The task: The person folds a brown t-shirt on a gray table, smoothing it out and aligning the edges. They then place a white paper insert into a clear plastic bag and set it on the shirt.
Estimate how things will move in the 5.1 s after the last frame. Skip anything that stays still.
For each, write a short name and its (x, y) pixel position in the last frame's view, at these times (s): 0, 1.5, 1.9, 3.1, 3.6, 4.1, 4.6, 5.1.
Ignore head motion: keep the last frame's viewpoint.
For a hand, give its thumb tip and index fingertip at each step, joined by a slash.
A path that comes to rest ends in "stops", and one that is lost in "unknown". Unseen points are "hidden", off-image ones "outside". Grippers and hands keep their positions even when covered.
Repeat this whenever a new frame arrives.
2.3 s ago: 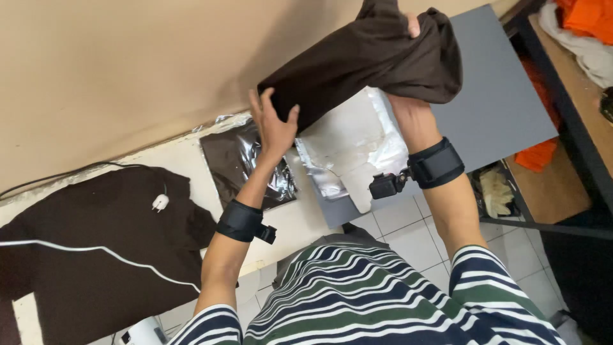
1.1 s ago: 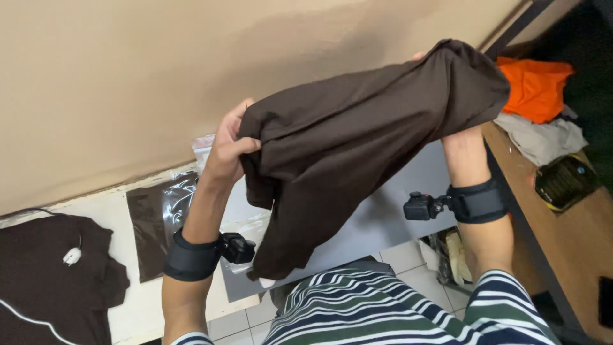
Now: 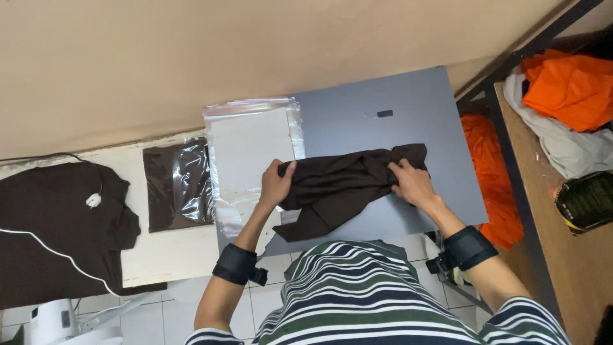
brown t-shirt: (340, 184) (346, 174) (352, 141) (357, 176) (363, 172) (387, 180) (379, 112) (377, 91)
left hand: (300, 170)/(288, 173) (161, 157)/(153, 159) (209, 34)/(194, 30) (295, 219)/(285, 224) (283, 178)/(294, 180) (282, 157)/(306, 157) (244, 120)/(256, 106) (228, 58)/(228, 63)

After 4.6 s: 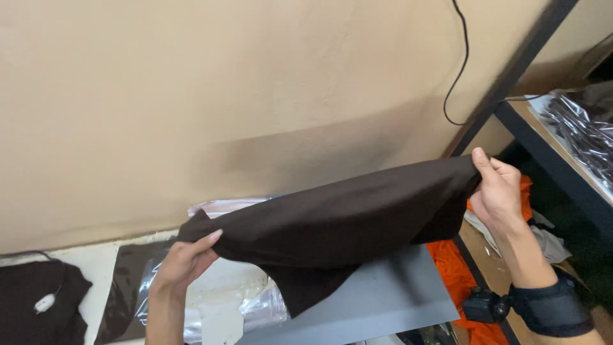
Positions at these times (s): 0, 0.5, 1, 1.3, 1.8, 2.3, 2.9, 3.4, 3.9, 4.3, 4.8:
brown t-shirt: (340, 222) (336, 205) (351, 215) (346, 196) (349, 197) (338, 215) (346, 217) (328, 202) (328, 191) (324, 180) (326, 180)
left hand: (216, 233)/(229, 219) (206, 179)/(206, 183) (208, 176)/(210, 182) (195, 165)/(193, 172) (231, 189)/(242, 182) (236, 194)/(247, 190) (193, 176)/(221, 176) (208, 183)/(220, 193) (197, 164)/(195, 177) (168, 151)/(167, 151) (178, 162)/(170, 164)
right hand: (482, 152)/(468, 160) (496, 158)/(488, 159) (505, 149)/(497, 145) (505, 145)/(500, 142) (480, 154)/(476, 146) (464, 157)/(454, 160) (457, 149)/(441, 154) (472, 125)/(451, 125) (454, 133)/(441, 130) (471, 115)/(470, 138) (477, 121)/(464, 127)

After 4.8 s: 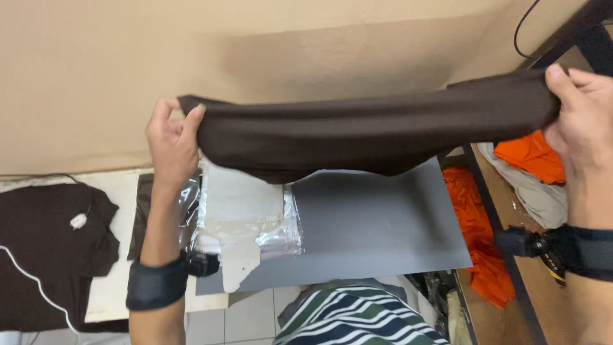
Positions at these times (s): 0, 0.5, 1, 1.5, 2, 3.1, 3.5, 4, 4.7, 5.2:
brown t-shirt: (359, 134) (371, 190) (356, 203) (355, 202) (361, 206) (357, 216) (356, 212) (354, 213) (345, 221) (346, 222)
left hand: (199, 104)/(191, 106) (180, 147)/(167, 147) (268, 184)/(258, 182) (293, 269)/(282, 271) (285, 269)/(274, 273) (268, 212)/(267, 212) (268, 166)/(263, 167) (279, 160)/(273, 164) (294, 180)/(289, 174) (282, 211)/(276, 216)

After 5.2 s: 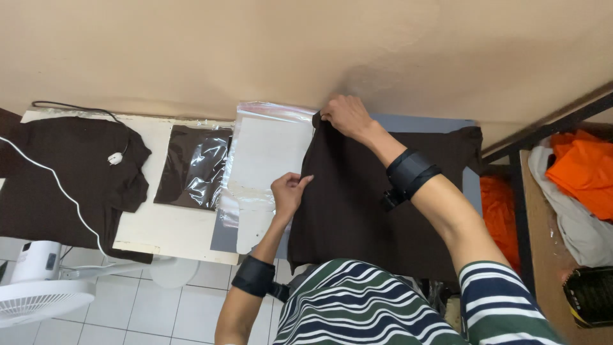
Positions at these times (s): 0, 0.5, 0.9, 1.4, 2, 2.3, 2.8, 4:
brown t-shirt: (372, 201) (371, 205) (372, 206) (379, 209) (377, 192) (379, 192) (382, 186) (386, 201)
left hand: (310, 176)/(303, 180) (308, 228)/(296, 232) (301, 261)/(288, 268) (301, 262)/(290, 271) (281, 257)/(276, 260) (279, 258)/(275, 258) (291, 205)/(284, 201) (292, 230)/(287, 235)
right hand: (324, 115)/(326, 115) (318, 106)/(321, 108) (327, 103)/(328, 103) (315, 125)/(311, 115) (349, 143)/(345, 124) (360, 145)/(358, 127) (454, 210)/(475, 200) (469, 267)/(476, 273)

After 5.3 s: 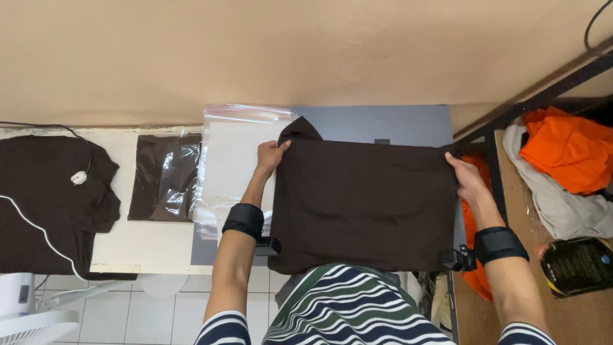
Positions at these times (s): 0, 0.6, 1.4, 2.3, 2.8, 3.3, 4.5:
brown t-shirt: (364, 203) (363, 203) (359, 185) (351, 206) (354, 198) (353, 196) (350, 174)
left hand: (290, 143)/(283, 153) (279, 134)/(277, 137) (291, 209)/(282, 197) (261, 269)/(249, 267) (258, 238)/(252, 239) (268, 146)/(257, 142) (221, 119)/(226, 125)
right hand: (449, 153)/(444, 157) (453, 142)/(453, 144) (441, 186)/(449, 177) (447, 281)/(449, 272) (456, 278)/(460, 277) (448, 164)/(450, 163) (491, 117)/(469, 109)

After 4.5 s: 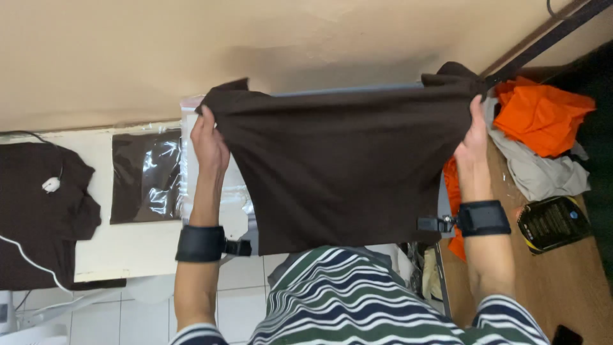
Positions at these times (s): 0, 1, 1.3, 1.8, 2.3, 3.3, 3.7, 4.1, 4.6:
brown t-shirt: (343, 165) (325, 191) (329, 194) (336, 194) (327, 198) (325, 179) (326, 172) stops
left hand: (207, 121)/(213, 127) (246, 188)/(236, 187) (290, 178)/(272, 150) (277, 172)/(257, 159) (255, 153)/(248, 150) (338, 194)/(325, 154) (348, 162)/(327, 124) (357, 129)/(347, 102) (372, 124)/(362, 96)
right hand: (466, 101)/(445, 95) (403, 165)/(406, 163) (407, 163)/(417, 160) (419, 171)/(432, 160) (415, 158)/(427, 145) (380, 141)/(388, 122) (396, 124)/(408, 104) (368, 121)/(368, 103) (374, 127)/(377, 107)

